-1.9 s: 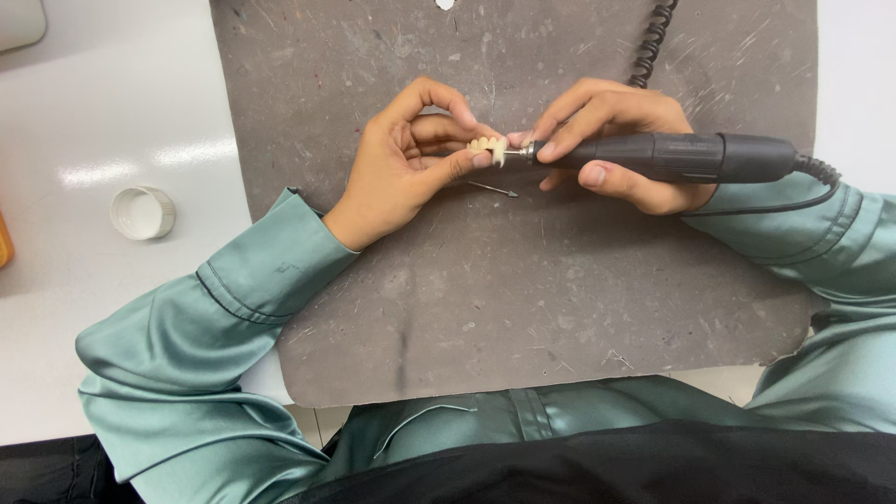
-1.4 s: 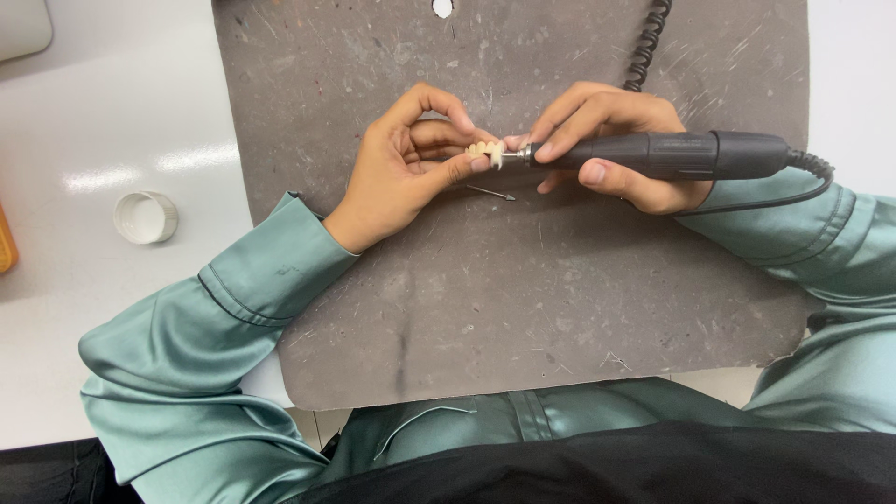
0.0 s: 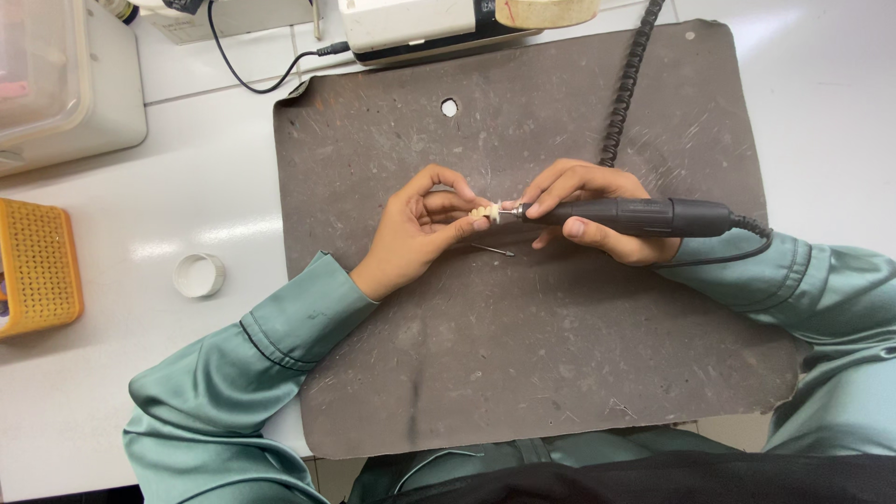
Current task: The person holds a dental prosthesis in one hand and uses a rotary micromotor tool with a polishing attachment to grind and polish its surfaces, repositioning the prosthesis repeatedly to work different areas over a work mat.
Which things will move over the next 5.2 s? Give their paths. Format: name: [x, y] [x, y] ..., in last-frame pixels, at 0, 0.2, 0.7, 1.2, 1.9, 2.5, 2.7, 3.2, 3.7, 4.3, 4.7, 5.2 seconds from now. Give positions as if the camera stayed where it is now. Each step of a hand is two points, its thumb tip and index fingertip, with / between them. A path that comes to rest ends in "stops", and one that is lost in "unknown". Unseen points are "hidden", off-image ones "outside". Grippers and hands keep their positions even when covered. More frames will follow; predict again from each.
ivory dental bridge prosthesis: [483, 211] [483, 215] [489, 228] [488, 229] [488, 231] stops
black rotary micromotor handpiece: [624, 217] [625, 221] [636, 230] [636, 233] [630, 233] [627, 236] [627, 235] [626, 238] [625, 240] [624, 236] [629, 236] [633, 235]
left hand: [497, 210]/[486, 182] [496, 215]/[485, 186] [484, 237]/[474, 210] stops
right hand: [546, 226]/[514, 211] [552, 228]/[520, 213] [575, 241]/[538, 230] [582, 247]/[546, 229] [577, 256]/[544, 233] [574, 263]/[543, 239] [572, 262]/[541, 238] [571, 265]/[541, 241] [568, 270]/[540, 244] [569, 265]/[538, 241] [573, 260]/[543, 242] [581, 259]/[546, 242]

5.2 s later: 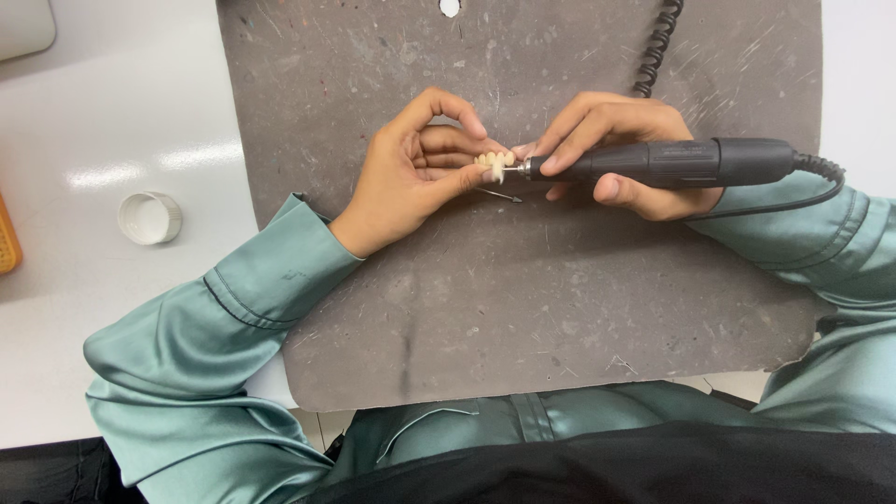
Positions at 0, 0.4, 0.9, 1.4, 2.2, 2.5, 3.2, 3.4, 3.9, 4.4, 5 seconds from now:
black rotary micromotor handpiece: [659, 164] [658, 163] [663, 167] [665, 165] [667, 161] [670, 159] [674, 157] [675, 152] [666, 165] [660, 167] [656, 176]
right hand: [595, 191]/[554, 168] [601, 189]/[557, 164] [608, 191]/[560, 166] [613, 183]/[562, 160] [621, 176]/[566, 153] [626, 171]/[569, 148] [634, 167]/[575, 152] [632, 161]/[575, 148] [623, 183]/[566, 165] [608, 195]/[558, 170] [603, 205]/[554, 173]

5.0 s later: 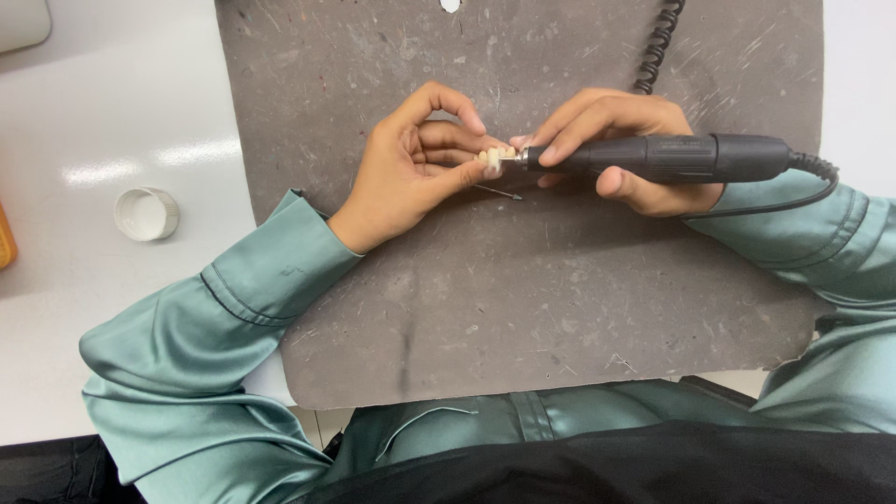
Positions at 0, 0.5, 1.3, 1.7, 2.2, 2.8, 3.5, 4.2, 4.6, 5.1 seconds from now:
right hand: [604, 187]/[555, 158] [590, 191]/[548, 163] [593, 186]/[550, 162] [598, 179]/[553, 156] [604, 176]/[556, 154] [614, 175]/[559, 155] [616, 160]/[564, 147] [602, 178]/[553, 153] [596, 185]/[553, 161] [595, 184]/[551, 160]

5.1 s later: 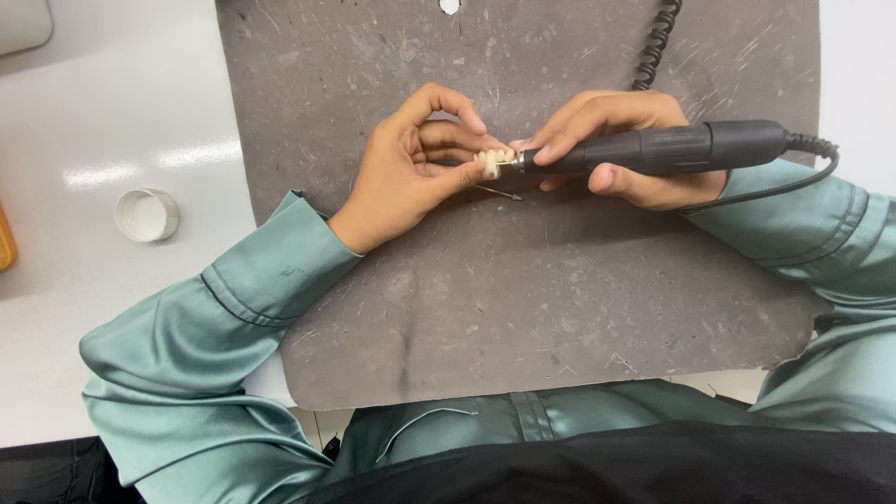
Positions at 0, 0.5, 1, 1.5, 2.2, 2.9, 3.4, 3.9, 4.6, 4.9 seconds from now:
black rotary micromotor handpiece: [652, 148] [650, 152] [654, 149] [658, 148] [665, 145] [671, 144] stops
right hand: [593, 183]/[549, 160] [592, 185]/[550, 161] [599, 174]/[552, 153] [606, 175]/[557, 153] [607, 167]/[560, 149] [614, 158]/[567, 144] [614, 160]/[571, 147] stops

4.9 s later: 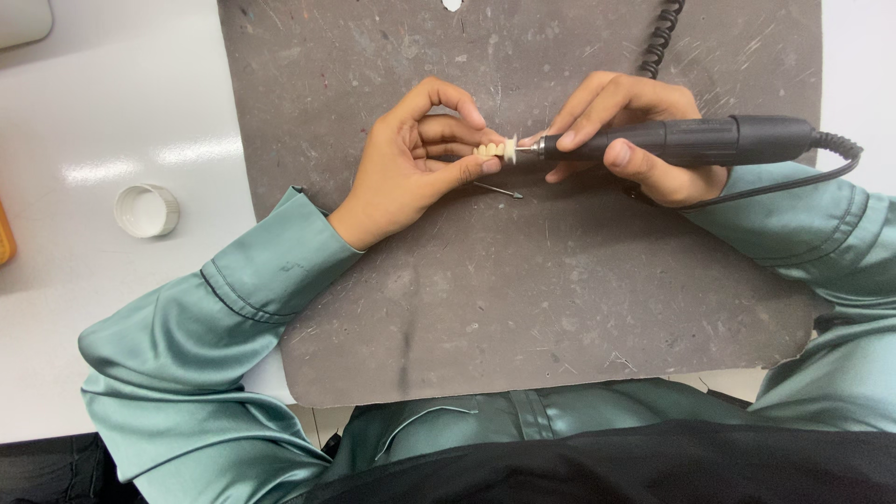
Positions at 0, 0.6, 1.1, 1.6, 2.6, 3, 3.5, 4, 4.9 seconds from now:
black rotary micromotor handpiece: [675, 141] [675, 138] [675, 142] [673, 140] [664, 143] [663, 140] [661, 140] [657, 139] [652, 135]
right hand: [612, 155]/[574, 146] [615, 150]/[574, 143] [619, 155]/[572, 147] [617, 155]/[571, 149] [611, 166]/[560, 149] [608, 157]/[560, 143] [609, 156]/[559, 143] [606, 161]/[554, 149] [598, 156]/[551, 143]

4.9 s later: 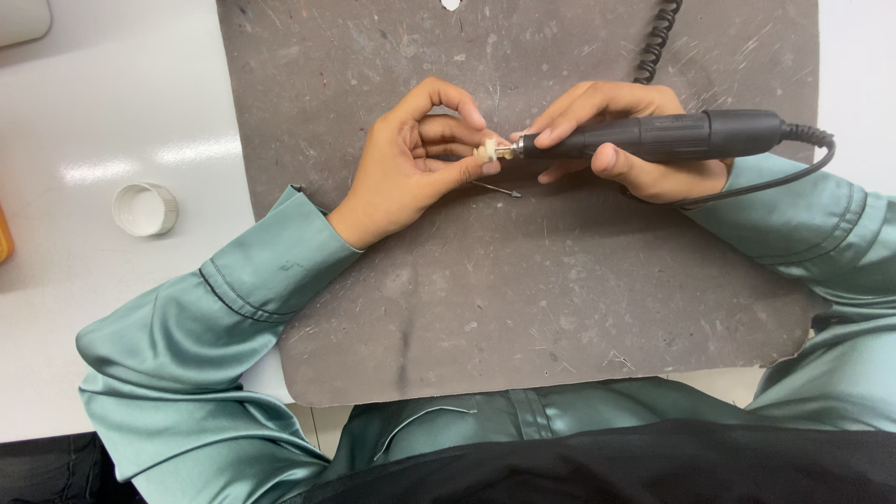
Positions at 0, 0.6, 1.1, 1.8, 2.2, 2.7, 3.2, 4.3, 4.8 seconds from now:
black rotary micromotor handpiece: [650, 137] [646, 144] [648, 144] [648, 143] [650, 150] [653, 150] [655, 150] [669, 145] [670, 143]
right hand: [596, 158]/[549, 144] [588, 175]/[546, 149] [587, 171]/[548, 151] [589, 167]/[550, 150] [589, 179]/[549, 159] [594, 173]/[554, 150] [596, 173]/[556, 149] [601, 165]/[566, 149] [593, 155]/[569, 148]

